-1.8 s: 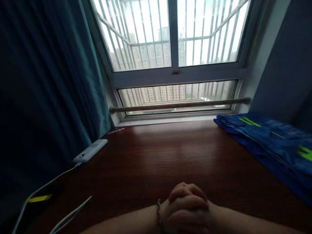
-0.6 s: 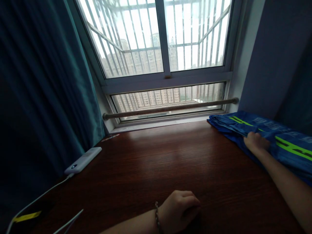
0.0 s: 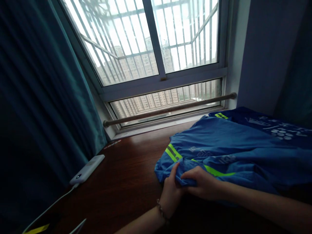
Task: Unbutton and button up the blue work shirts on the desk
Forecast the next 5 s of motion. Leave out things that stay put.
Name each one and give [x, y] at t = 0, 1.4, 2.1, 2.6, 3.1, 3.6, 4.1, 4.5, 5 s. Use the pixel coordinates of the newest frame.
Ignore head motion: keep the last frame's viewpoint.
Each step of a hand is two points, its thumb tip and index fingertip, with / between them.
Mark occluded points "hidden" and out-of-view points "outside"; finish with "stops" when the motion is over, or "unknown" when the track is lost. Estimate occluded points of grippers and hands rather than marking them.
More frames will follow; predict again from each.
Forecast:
light blue work shirt with neon stripes: [234, 156] [187, 180] [184, 178] [178, 184] [180, 180] stops
left hand: [188, 186]/[181, 164] [156, 155]/[151, 145] [158, 161]/[151, 159] unknown
right hand: [186, 190]/[182, 189] [205, 133]/[204, 140] [211, 136]/[208, 130] [165, 152]/[165, 146] [174, 147]/[177, 144] [184, 141]/[185, 135] [189, 134]/[189, 135] [191, 132]/[191, 133] [191, 132]/[191, 133]

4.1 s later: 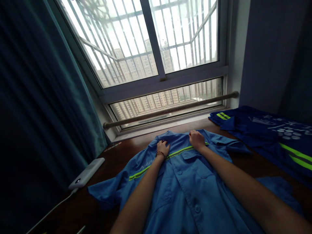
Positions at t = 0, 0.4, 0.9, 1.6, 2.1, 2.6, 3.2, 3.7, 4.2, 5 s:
left hand: [169, 145]/[168, 142] [170, 143]/[169, 142] [174, 150]/[169, 151] [171, 145]/[170, 145] [170, 146]/[166, 145] [170, 146]/[165, 145] [171, 146]/[165, 145] [172, 144]/[169, 145] [173, 147]/[175, 149] [172, 146]/[172, 148]
right hand: [190, 135]/[191, 136] [193, 133]/[193, 134] [193, 133]/[193, 134] [174, 147]/[174, 146] [173, 148]/[174, 147] [171, 146]/[171, 147] [171, 146]/[172, 147] [173, 146]/[174, 147] [171, 146]/[174, 147] [174, 145]/[174, 146]

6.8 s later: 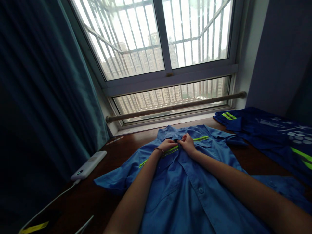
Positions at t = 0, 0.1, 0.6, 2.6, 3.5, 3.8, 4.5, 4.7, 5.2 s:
left hand: [180, 144]/[175, 147] [179, 144]/[176, 145] [176, 142]/[171, 143] [176, 144]/[177, 142] [184, 151]/[178, 152] [176, 147]/[175, 149] [176, 142]/[173, 145] [175, 141]/[172, 144] [177, 148]/[172, 145]
right hand: [178, 140]/[182, 138] [177, 139]/[181, 138] [177, 143]/[175, 142] [179, 142]/[179, 143] [186, 133]/[186, 131] [177, 144]/[177, 144] [178, 149]/[175, 147] [177, 148]/[174, 147] [176, 147]/[175, 148]

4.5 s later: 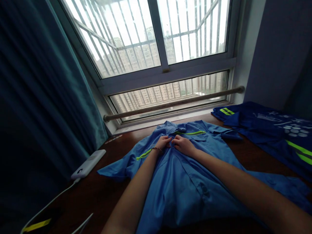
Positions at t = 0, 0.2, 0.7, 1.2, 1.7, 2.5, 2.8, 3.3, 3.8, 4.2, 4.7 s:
light blue work shirt with neon stripes: [184, 168] [183, 167] [185, 167] [185, 168] [185, 167] [182, 160] [183, 161] [184, 160] [183, 160] [184, 160] [186, 156]
left hand: [174, 139]/[170, 142] [172, 138]/[170, 141] [174, 145]/[170, 142] [174, 145]/[172, 143] [176, 138]/[175, 139] [182, 146]/[179, 146] [183, 144]/[181, 146] [186, 144]/[181, 149] [182, 148]/[185, 147] [183, 153]/[185, 148] [187, 146]/[188, 145]
right hand: [176, 146]/[173, 144] [174, 145]/[171, 144] [173, 144]/[173, 145] [175, 145]/[176, 145] [182, 136]/[181, 134] [182, 145]/[180, 146] [186, 146]/[183, 146] [187, 146]/[188, 148] [186, 146]/[184, 141] [188, 143]/[186, 144] [196, 134]/[194, 133]

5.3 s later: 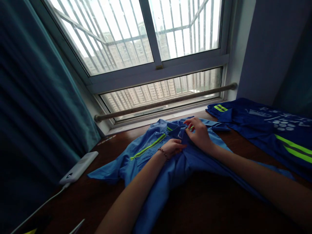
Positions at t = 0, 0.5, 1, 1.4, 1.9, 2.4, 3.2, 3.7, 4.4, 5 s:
left hand: [187, 147]/[183, 146] [180, 140]/[176, 143] [179, 138]/[177, 141] [178, 139]/[176, 141] [180, 140]/[176, 142] [179, 138]/[174, 141] [182, 143]/[178, 141] [180, 143]/[178, 140] [182, 143]/[182, 142] [183, 148]/[184, 134]
right hand: [188, 129]/[183, 124] [181, 146]/[179, 144] [182, 144]/[178, 143] [182, 144]/[177, 140] [181, 145]/[180, 146] [181, 147]/[180, 149] [185, 143]/[182, 142] [181, 144]/[181, 146] [183, 142]/[182, 138] [183, 145]/[178, 142]

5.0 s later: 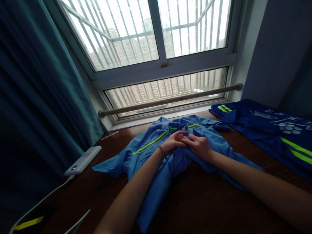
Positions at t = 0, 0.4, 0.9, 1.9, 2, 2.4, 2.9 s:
light blue work shirt with neon stripes: [177, 151] [176, 150] [176, 142] [176, 147] stops
left hand: [187, 146]/[188, 133] [183, 147]/[184, 143] [162, 127]/[165, 125] [184, 141]/[181, 140] [184, 141]/[183, 141] [184, 144]/[186, 142] [184, 144]/[185, 143]
right hand: [186, 143]/[181, 140] [191, 135]/[190, 135] [203, 121]/[202, 126] [186, 141]/[183, 142] [185, 142]/[183, 141] stops

